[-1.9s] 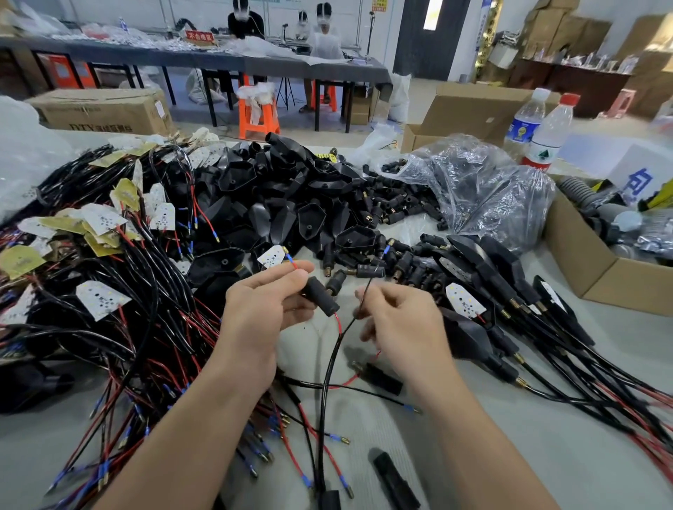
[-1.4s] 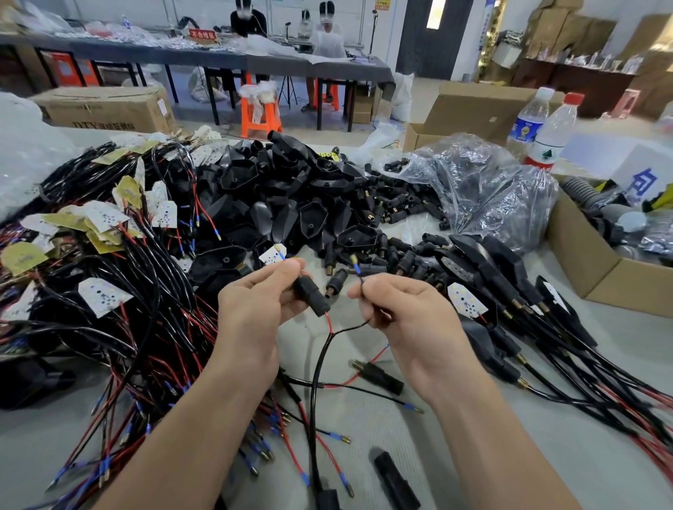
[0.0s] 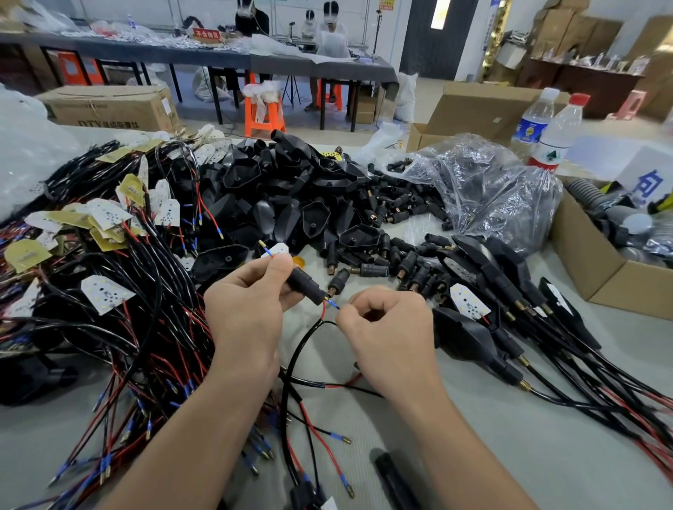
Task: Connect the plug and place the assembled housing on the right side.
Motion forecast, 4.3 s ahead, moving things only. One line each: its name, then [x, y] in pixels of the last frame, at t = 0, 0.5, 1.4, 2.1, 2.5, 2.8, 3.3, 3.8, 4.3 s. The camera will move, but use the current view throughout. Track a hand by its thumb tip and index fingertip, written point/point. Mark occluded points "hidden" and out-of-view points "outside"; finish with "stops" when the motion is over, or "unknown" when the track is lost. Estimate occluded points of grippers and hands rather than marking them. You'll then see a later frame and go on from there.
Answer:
black cylindrical plug: [306, 285] [310, 284] [308, 291] [333, 282] [331, 283] [310, 280] [316, 292] [291, 317] [297, 311]
wire harness with LED board: [288, 373] [298, 374] [287, 359] [304, 373] [303, 372] [304, 374] [310, 382] [330, 424] [324, 412]
left hand: [286, 255]/[294, 261] [293, 257]/[302, 266] [292, 259]/[304, 261] [318, 272]/[323, 259] [317, 271]/[326, 254] [288, 249]/[311, 256] [306, 264]/[322, 268] [277, 246]/[291, 249] [279, 243]/[295, 245]
right hand: [346, 311]/[350, 329] [343, 294]/[338, 306] [333, 312]/[327, 329] [353, 296]/[346, 311] [337, 301]/[343, 318] [320, 293]/[312, 328] [311, 303]/[314, 302] [288, 333]/[308, 350] [292, 330]/[304, 348]

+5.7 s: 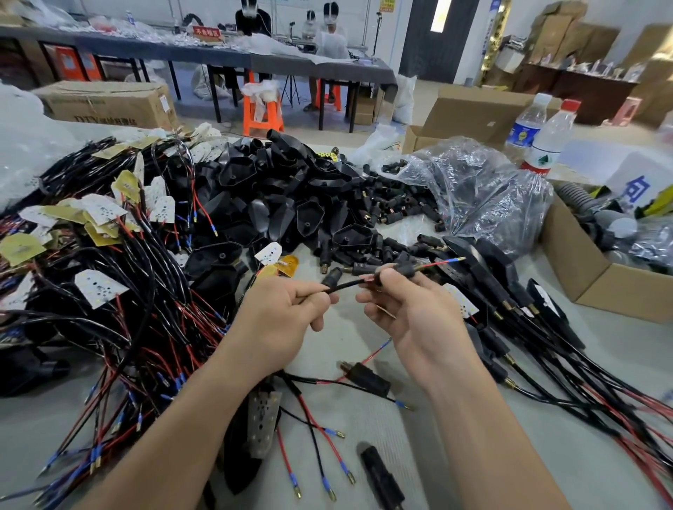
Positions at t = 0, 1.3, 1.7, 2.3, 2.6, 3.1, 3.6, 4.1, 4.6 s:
black cylindrical plug: [394, 272] [460, 269] [435, 275] [407, 272] [410, 265] [436, 264] [440, 266] [411, 270] [401, 287]
black mirror housing: [250, 433] [329, 361] [309, 310] [311, 306] [312, 304] [323, 309] [318, 293] [310, 291] [322, 291]
wire harness with LED board: [342, 286] [382, 288] [369, 264] [358, 273] [360, 273] [382, 271] [381, 284] [362, 265] [371, 273]
left hand: [318, 294]/[325, 313] [344, 356]/[355, 306] [309, 306]/[323, 297] [299, 308]/[330, 294] [302, 308]/[332, 289] [346, 348]/[357, 274] [329, 299]/[334, 280] [323, 293]/[327, 273] [328, 293]/[344, 275]
right hand: [379, 275]/[377, 271] [432, 257]/[433, 266] [400, 271]/[405, 273] [389, 282]/[394, 267] [394, 270]/[394, 256] [411, 263]/[416, 250] [415, 259]/[417, 258] [373, 273]/[353, 280] [314, 317]/[335, 336]

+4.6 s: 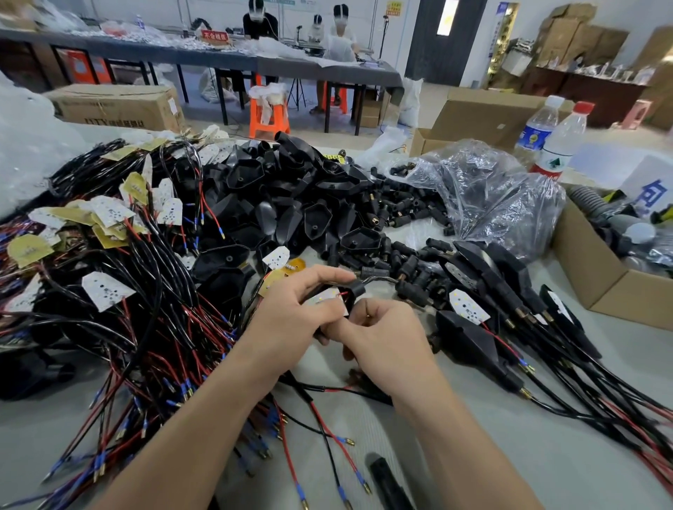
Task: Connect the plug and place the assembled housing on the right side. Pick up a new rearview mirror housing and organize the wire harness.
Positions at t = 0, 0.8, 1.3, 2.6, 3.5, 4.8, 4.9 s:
black cylindrical plug: [412, 293] [393, 288] [386, 288] [367, 297] [378, 292] hidden hidden
black mirror housing: [331, 297] [296, 305] [322, 313] [310, 308] [343, 299] [426, 297] [412, 312]
wire harness with LED board: [381, 279] [446, 292] [445, 280] [445, 292] [459, 291] [548, 304] [519, 309]
left hand: [337, 299]/[353, 280] [307, 300]/[320, 284] [330, 309]/[341, 285] [331, 298]/[333, 290] [326, 296]/[338, 280] [305, 274]/[318, 273] [309, 284]/[321, 283]
right hand: [323, 323]/[344, 343] [367, 304]/[362, 282] [357, 299]/[348, 294] [377, 290]/[385, 299] [383, 287]/[376, 293] [445, 292]/[451, 246] [407, 307]/[394, 263]

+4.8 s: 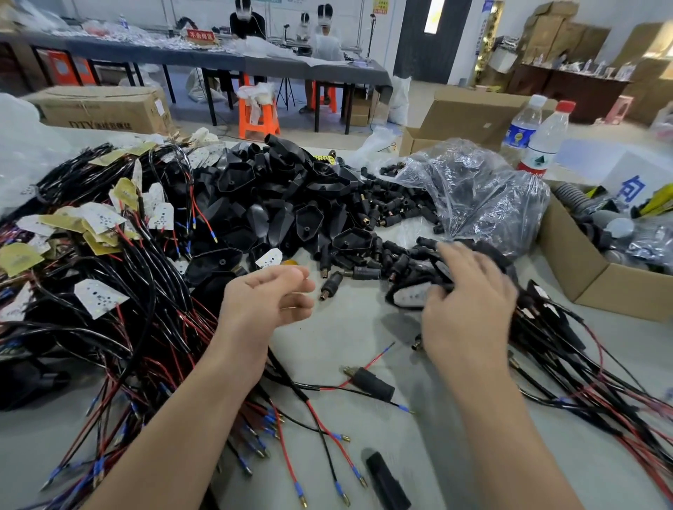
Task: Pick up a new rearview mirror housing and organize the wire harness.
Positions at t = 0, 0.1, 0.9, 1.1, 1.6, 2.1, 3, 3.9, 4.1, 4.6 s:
black mirror housing: [413, 295] [400, 311] [400, 311] [400, 311] [400, 311] [400, 311] [400, 311] [400, 311] [400, 311] hidden
wire harness with LED board: [531, 299] [503, 304] stops
wire harness with LED board: [269, 258] [269, 258] [280, 272] [259, 250] [318, 306] [375, 284] [382, 271] [414, 263] [411, 265] [408, 269]
black mirror housing: [213, 288] [213, 288] [213, 288] [213, 288] [213, 288] [240, 276] [321, 282] [331, 316] [324, 314] [334, 293]
left hand: [298, 276]/[310, 274] [302, 285]/[314, 284] [276, 285]/[278, 243] [253, 260]/[243, 230] [300, 262]/[323, 270] [237, 297]/[235, 254] [334, 312]/[310, 227] [331, 291]/[344, 323] [331, 288]/[341, 312] [335, 289]/[339, 280]
right hand: [434, 290]/[439, 245] [398, 305]/[385, 263] [325, 323]/[314, 314] [316, 329]/[309, 334] [310, 327]/[322, 352] [360, 303]/[362, 291] [362, 281]/[353, 285] [382, 281]/[393, 277] [374, 283]/[382, 284] [368, 284]/[373, 284]

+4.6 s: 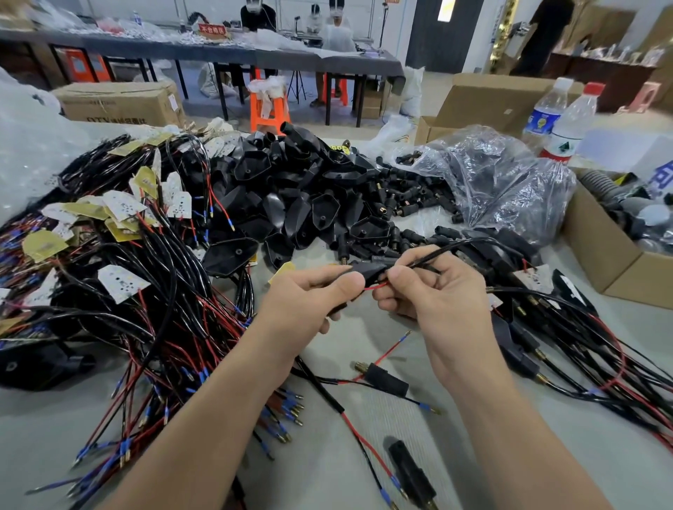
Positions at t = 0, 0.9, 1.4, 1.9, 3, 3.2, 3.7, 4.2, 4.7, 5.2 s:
wire harness with LED board: [431, 256] [414, 262] [432, 281] [400, 264] [348, 266] [315, 245] [399, 387] [367, 409] [360, 402] [366, 404]
black mirror housing: [355, 279] [350, 288] [354, 286] [353, 291] [389, 260] [416, 252] [419, 263] [365, 302] [350, 286] [358, 288]
left hand: [355, 277]/[358, 267] [341, 268]/[360, 294] [347, 272]/[364, 295] [346, 267]/[368, 296] [327, 263]/[342, 287] [293, 254]/[307, 265] [360, 282]/[379, 310] [358, 282]/[356, 268] [351, 290]/[353, 253] [361, 278]/[355, 255]
right hand: [389, 271]/[395, 271] [365, 296]/[377, 274] [359, 298]/[361, 291] [355, 305]/[349, 292] [413, 252]/[391, 253] [436, 248]/[404, 250] [427, 250]/[392, 233] [373, 278]/[355, 269] [352, 286]/[336, 267] [363, 272]/[337, 282]

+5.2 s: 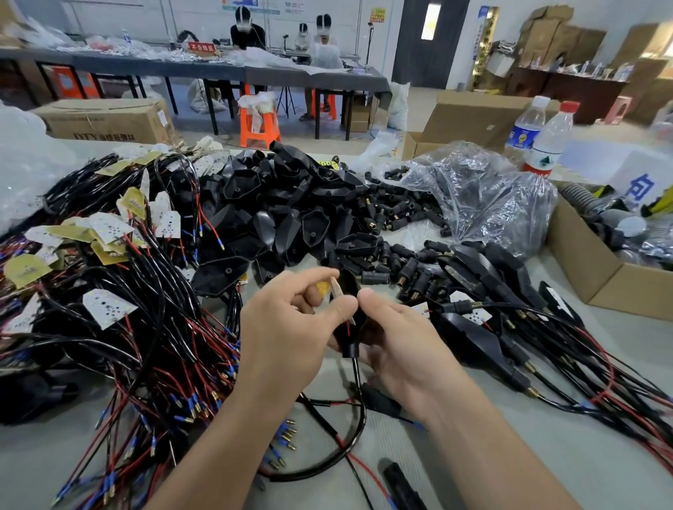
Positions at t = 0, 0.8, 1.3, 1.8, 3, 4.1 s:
wire harness with LED board: [360, 426] [372, 410] [411, 267] [398, 241] [338, 304] [370, 370]
black mirror housing: [348, 310] [303, 291] [249, 263] [293, 277] [346, 435] [410, 504]
left hand: [352, 297]/[345, 275] [298, 269]/[309, 291] [247, 249]/[248, 252] [291, 273]/[291, 257] [335, 315]/[341, 325] [337, 300]/[352, 306]
right hand: [354, 291]/[328, 302] [329, 336]/[320, 325] [425, 280]/[396, 235] [401, 287]/[395, 283] [364, 301]/[349, 298] [348, 306]/[334, 317]

